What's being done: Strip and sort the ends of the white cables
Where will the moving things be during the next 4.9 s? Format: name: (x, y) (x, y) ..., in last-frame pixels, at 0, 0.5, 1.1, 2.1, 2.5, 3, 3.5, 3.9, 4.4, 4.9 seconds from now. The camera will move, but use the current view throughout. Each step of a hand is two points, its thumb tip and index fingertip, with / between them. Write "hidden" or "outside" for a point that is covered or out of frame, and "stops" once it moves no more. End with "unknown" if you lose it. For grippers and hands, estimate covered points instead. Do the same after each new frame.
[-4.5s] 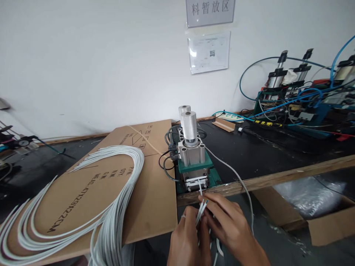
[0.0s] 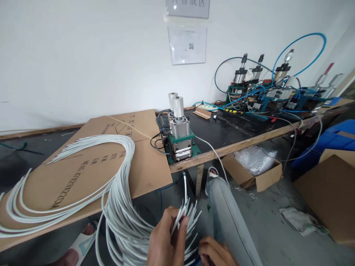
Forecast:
single white cable: hidden hidden hidden (185, 185) (185, 190) (184, 195) (180, 194) (182, 196) (185, 202) (184, 196)
single white cable: hidden hidden hidden (176, 187) (169, 181) (168, 182) (162, 185) (163, 184) (173, 184) (167, 184)
left hand: (183, 218)/(185, 226) (189, 206)/(190, 214) unknown

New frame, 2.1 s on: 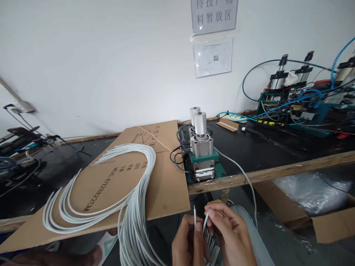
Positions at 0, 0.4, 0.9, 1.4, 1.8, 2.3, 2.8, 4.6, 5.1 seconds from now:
single white cable: (206, 220) (206, 228) (204, 234) (200, 232) (201, 233) (205, 241) (203, 235) (209, 210) (208, 189)
single white cable: (195, 217) (186, 210) (185, 209) (178, 212) (179, 211) (191, 210) (183, 212) hidden (201, 202)
left hand: (198, 222)/(204, 229) (205, 212)/(204, 215) (204, 216)/(202, 225) (196, 212)/(195, 223) (200, 212)/(195, 222) (202, 230)/(199, 229) (203, 217)/(201, 227) unknown
right hand: (209, 208)/(205, 213) (204, 214)/(204, 214) (204, 224)/(201, 237) (199, 222)/(193, 230) (200, 224)/(197, 237) (205, 230)/(203, 243) (205, 227)/(202, 240) (209, 197)/(208, 209) (217, 202)/(205, 193)

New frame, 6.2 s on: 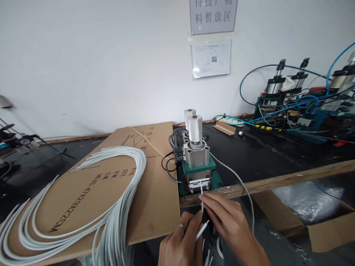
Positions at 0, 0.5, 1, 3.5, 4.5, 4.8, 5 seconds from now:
single white cable: (202, 230) (202, 229) (202, 229) (202, 244) (203, 264) outside outside
left hand: (196, 228)/(202, 215) (195, 226)/(202, 213) (197, 225)/(203, 214) (204, 252)/(211, 245) (200, 242)/(199, 251) (205, 250)/(200, 255) (208, 253)/(202, 261)
right hand: (210, 206)/(200, 198) (209, 205)/(200, 198) (211, 206)/(201, 198) (205, 247)/(200, 250) (202, 256)/outside (201, 259)/outside (202, 262)/outside

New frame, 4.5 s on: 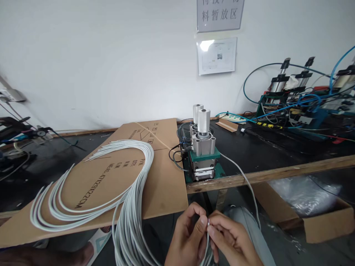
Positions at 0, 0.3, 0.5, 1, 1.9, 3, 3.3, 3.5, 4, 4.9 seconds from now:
single white cable: (208, 233) (208, 237) (209, 239) (209, 241) (210, 248) (212, 250) (212, 253) (212, 254) (213, 257) (211, 262)
left hand: (206, 216)/(204, 224) (210, 221)/(205, 228) (213, 224)/(208, 231) (214, 225)/(207, 233) (212, 231)/(207, 237) (210, 231)/(208, 241) (212, 235)/(207, 241) (211, 235)/(206, 240) (213, 242)/(208, 246) (200, 259)/(205, 255)
right hand: (207, 225)/(205, 242) (207, 228)/(211, 249) (207, 230)/(216, 253) (207, 232)/(217, 256) (207, 239)/(218, 260) (211, 242)/(212, 257) (211, 244)/(216, 261) (211, 244)/(216, 262) (212, 249)/outside (209, 252)/outside

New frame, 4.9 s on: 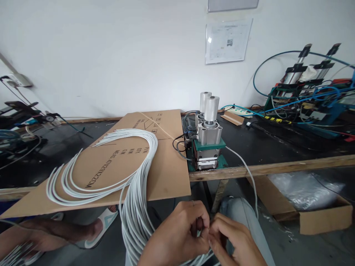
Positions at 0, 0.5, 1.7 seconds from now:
single white cable: (210, 240) (205, 235) (206, 232)
left hand: (200, 237)/(205, 233) (209, 219)/(202, 228) (203, 216)/(201, 227)
right hand: (209, 231)/(220, 250) (205, 229)/(207, 247) (206, 226)/(205, 241)

